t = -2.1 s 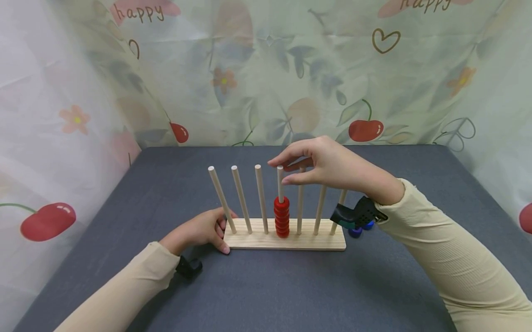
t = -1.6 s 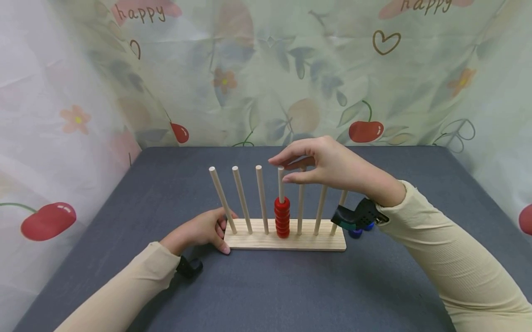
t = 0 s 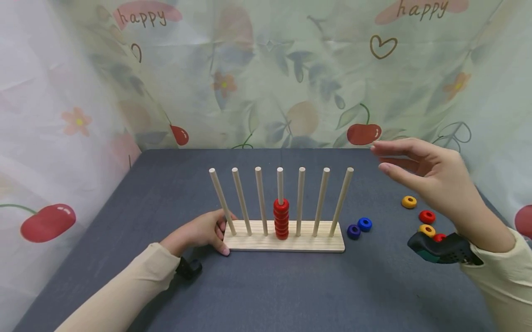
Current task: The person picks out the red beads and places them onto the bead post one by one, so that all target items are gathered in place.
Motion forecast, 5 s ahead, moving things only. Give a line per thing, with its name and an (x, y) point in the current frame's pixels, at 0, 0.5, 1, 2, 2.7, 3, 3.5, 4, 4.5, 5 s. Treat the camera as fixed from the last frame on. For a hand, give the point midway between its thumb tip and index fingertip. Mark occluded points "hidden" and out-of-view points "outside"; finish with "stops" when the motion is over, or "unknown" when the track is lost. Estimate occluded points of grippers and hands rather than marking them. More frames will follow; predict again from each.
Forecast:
red bead: (440, 238) (440, 238) (440, 238) (440, 238) (438, 243) (435, 247) (432, 248) (433, 248) (433, 246) (428, 238)
right hand: (375, 161) (415, 181) (431, 203) (431, 226) (428, 231) (425, 235) (419, 243) (419, 244) (419, 241) (414, 233)

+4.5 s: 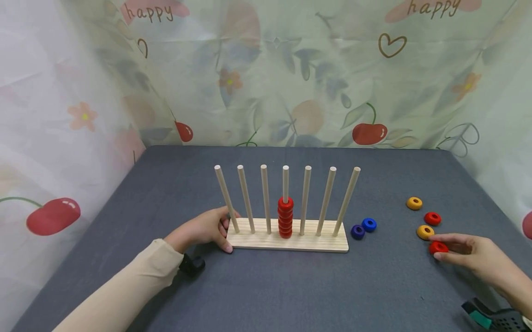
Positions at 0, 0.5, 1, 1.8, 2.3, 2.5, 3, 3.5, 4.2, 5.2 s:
red bead: (439, 248) (434, 241) (427, 230) (403, 210) (384, 197) (378, 193) (361, 179) (328, 168) (304, 149) (289, 157)
right hand: (423, 243) (419, 234) (412, 226) (393, 206) (375, 197) (370, 194) (354, 180) (321, 173) (300, 152) (286, 158)

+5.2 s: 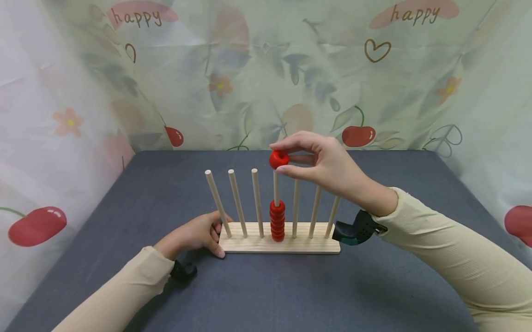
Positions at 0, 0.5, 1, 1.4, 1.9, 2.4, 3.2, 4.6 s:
red bead: (278, 160) (276, 164) (276, 167) (276, 169) (275, 172) (275, 174) (276, 176) (277, 199)
right hand: (276, 161) (274, 166) (274, 169) (273, 172) (273, 175) (272, 176) (272, 180) (288, 156)

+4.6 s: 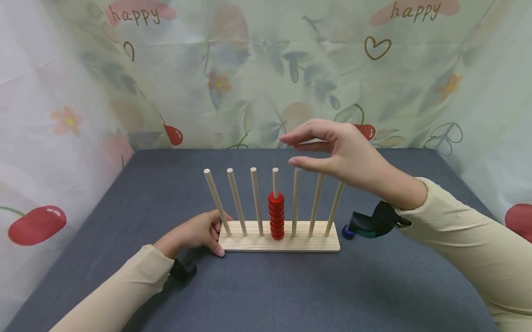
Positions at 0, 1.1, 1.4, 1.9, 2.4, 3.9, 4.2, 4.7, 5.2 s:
right hand: (287, 155) (392, 132) (414, 142) (436, 165) (423, 189) (409, 214) stops

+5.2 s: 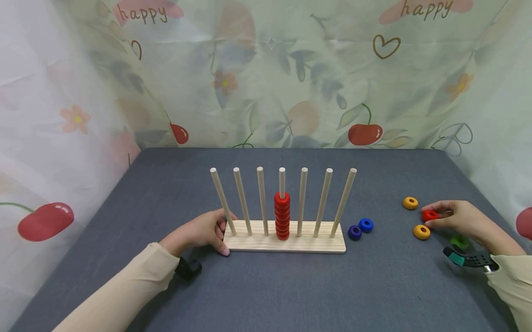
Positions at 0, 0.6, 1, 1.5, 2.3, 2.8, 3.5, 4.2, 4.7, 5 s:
red bead: (430, 216) (433, 208) (433, 201) (434, 195) (427, 191) (423, 190) (415, 184) (401, 174) (381, 181) (369, 184)
right hand: (417, 217) (419, 207) (418, 200) (418, 195) (412, 190) (409, 189) (403, 186) (390, 177) (372, 184) (360, 188)

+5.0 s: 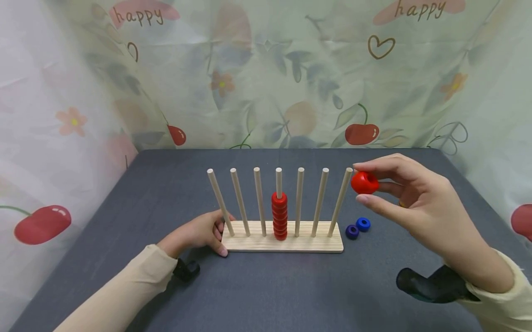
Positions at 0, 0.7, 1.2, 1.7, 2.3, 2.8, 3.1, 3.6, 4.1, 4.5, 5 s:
red bead: (364, 183) (344, 175) (321, 168) (303, 162) (290, 157) (283, 161) (281, 162) (280, 164) stops
right hand: (356, 187) (339, 180) (318, 176) (300, 168) (287, 162) (280, 164) (278, 166) stops

